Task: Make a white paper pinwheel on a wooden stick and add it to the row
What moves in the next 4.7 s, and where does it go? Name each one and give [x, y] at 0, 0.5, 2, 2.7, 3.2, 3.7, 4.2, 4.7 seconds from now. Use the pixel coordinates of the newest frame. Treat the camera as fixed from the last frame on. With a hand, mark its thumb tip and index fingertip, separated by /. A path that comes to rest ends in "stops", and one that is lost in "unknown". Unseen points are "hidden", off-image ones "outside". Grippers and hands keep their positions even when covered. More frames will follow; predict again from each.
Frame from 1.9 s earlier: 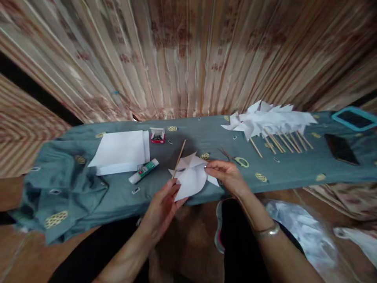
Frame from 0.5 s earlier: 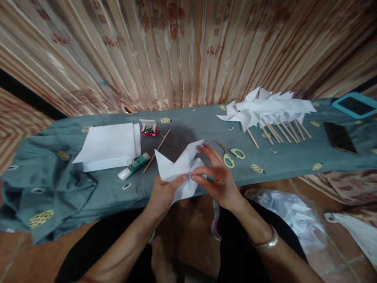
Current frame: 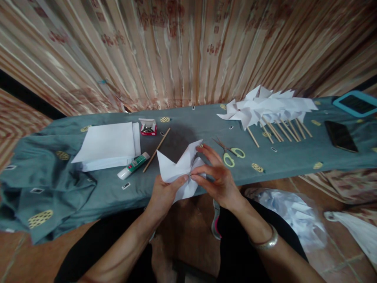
white paper pinwheel: [183, 171] [183, 172] [187, 174] [200, 173] [198, 204] [197, 214] [202, 209] [202, 205]
wooden stick: [156, 150] [156, 150] [156, 150] [165, 134] [185, 143] [202, 177] [202, 177] [211, 178]
left hand: [189, 175]/[186, 168] [190, 175]/[187, 170] [190, 177]/[189, 176] [162, 146]/[165, 136] [183, 148]/[186, 144] [199, 187]/[200, 181] [196, 191]/[197, 194] [202, 201]/[200, 190]
right hand: [193, 177]/[190, 177] [193, 175]/[193, 174] [191, 174]/[193, 160] [204, 176]/[204, 164] [211, 209]/[200, 197] [221, 211]/[212, 195] [227, 209]/[229, 187] [227, 205]/[237, 180]

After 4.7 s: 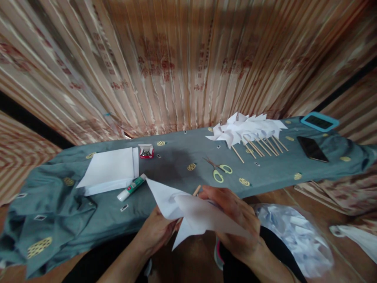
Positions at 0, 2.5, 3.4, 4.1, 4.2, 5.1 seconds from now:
white paper pinwheel: [187, 212] [181, 220] [152, 219] [149, 226] [151, 220] [152, 225]
wooden stick: [196, 192] [187, 196] [163, 194] [159, 196] [167, 195] hidden
left hand: [190, 212]/[190, 204] [183, 212]/[178, 215] [165, 206]/[162, 204] [158, 206]/[161, 201] [160, 212]/[158, 210] [162, 213]/[160, 214]
right hand: [208, 213]/[208, 190] [196, 218]/[195, 197] [171, 214]/[166, 193] [169, 217]/[160, 199] [172, 212]/[164, 194] [170, 221]/[164, 197]

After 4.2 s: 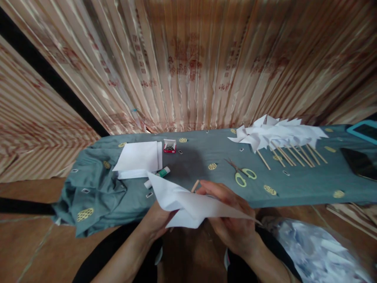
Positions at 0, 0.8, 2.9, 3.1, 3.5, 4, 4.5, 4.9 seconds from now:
white paper pinwheel: [188, 206] [190, 210] [191, 218] [191, 217] [190, 215] [193, 193] [197, 185] [198, 184]
wooden stick: [195, 187] hidden [195, 198] [194, 197] [195, 197] hidden hidden hidden
left hand: [190, 202]/[186, 200] [192, 203]/[188, 204] [190, 204]/[191, 203] [188, 204]/[187, 203] [189, 203]/[188, 206] [191, 200]/[191, 200] [192, 194]/[193, 192] [195, 197]/[194, 193]
right hand: [206, 203]/[202, 185] [203, 210]/[204, 187] [203, 221]/[203, 196] [202, 223]/[202, 196] [204, 218]/[204, 192] [200, 191]/[202, 181] [201, 187]/[202, 185] [202, 185]/[203, 184]

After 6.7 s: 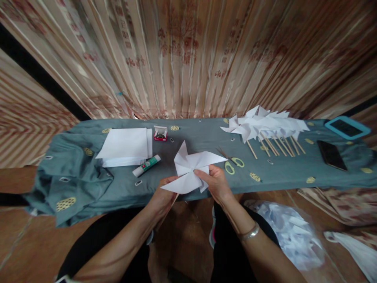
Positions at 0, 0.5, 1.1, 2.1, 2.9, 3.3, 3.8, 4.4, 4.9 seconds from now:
white paper pinwheel: [191, 171] [193, 172] [187, 176] [186, 178] [187, 179] [189, 181] [197, 184] [178, 191] [172, 189]
wooden stick: [175, 200] [174, 206] hidden hidden hidden hidden [173, 229] [167, 239] [169, 233]
left hand: [188, 180]/[189, 178] [183, 173]/[189, 176] [191, 178]/[188, 179] [191, 180]/[186, 179] [192, 181]/[188, 181] [193, 184]/[192, 183] [175, 201]/[184, 206] [176, 232]/[179, 234] [172, 228]/[175, 225]
right hand: [195, 171]/[195, 169] [197, 172]/[197, 170] [191, 176]/[192, 175] [188, 178]/[191, 175] [189, 178]/[193, 181] [192, 181]/[195, 181] [199, 185]/[198, 182] [176, 196]/[182, 191] [171, 192]/[178, 189]

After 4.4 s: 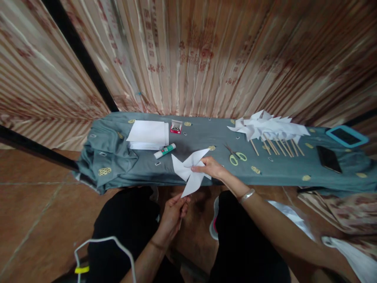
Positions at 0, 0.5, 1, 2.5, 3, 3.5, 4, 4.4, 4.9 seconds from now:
wooden stick: [182, 201] [183, 200] [182, 201] [185, 193] [184, 189] stops
left hand: [190, 197]/[191, 200] [186, 195]/[188, 195] [187, 195]/[187, 194] [186, 189]/[188, 194] stops

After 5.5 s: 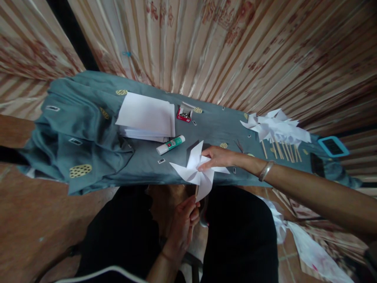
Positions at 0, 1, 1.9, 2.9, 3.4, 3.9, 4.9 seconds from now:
white paper pinwheel: [197, 170] [198, 170] [198, 171] [198, 171] [197, 171] [200, 171] [219, 156]
wooden stick: [196, 197] [196, 197] [197, 196] [197, 194] [198, 195] [198, 196] [214, 198]
left hand: [200, 200]/[199, 201] [201, 201]/[200, 202] [200, 200]/[200, 204] [199, 195]/[201, 205] [199, 196]/[202, 206] [203, 198]/[201, 200] [223, 194]/[214, 184]
right hand: [199, 172]/[202, 168] [199, 171]/[208, 166] [200, 171]/[201, 167] [199, 171]/[202, 166] [199, 170]/[202, 166] [203, 170]/[205, 166] [248, 164]/[245, 155]

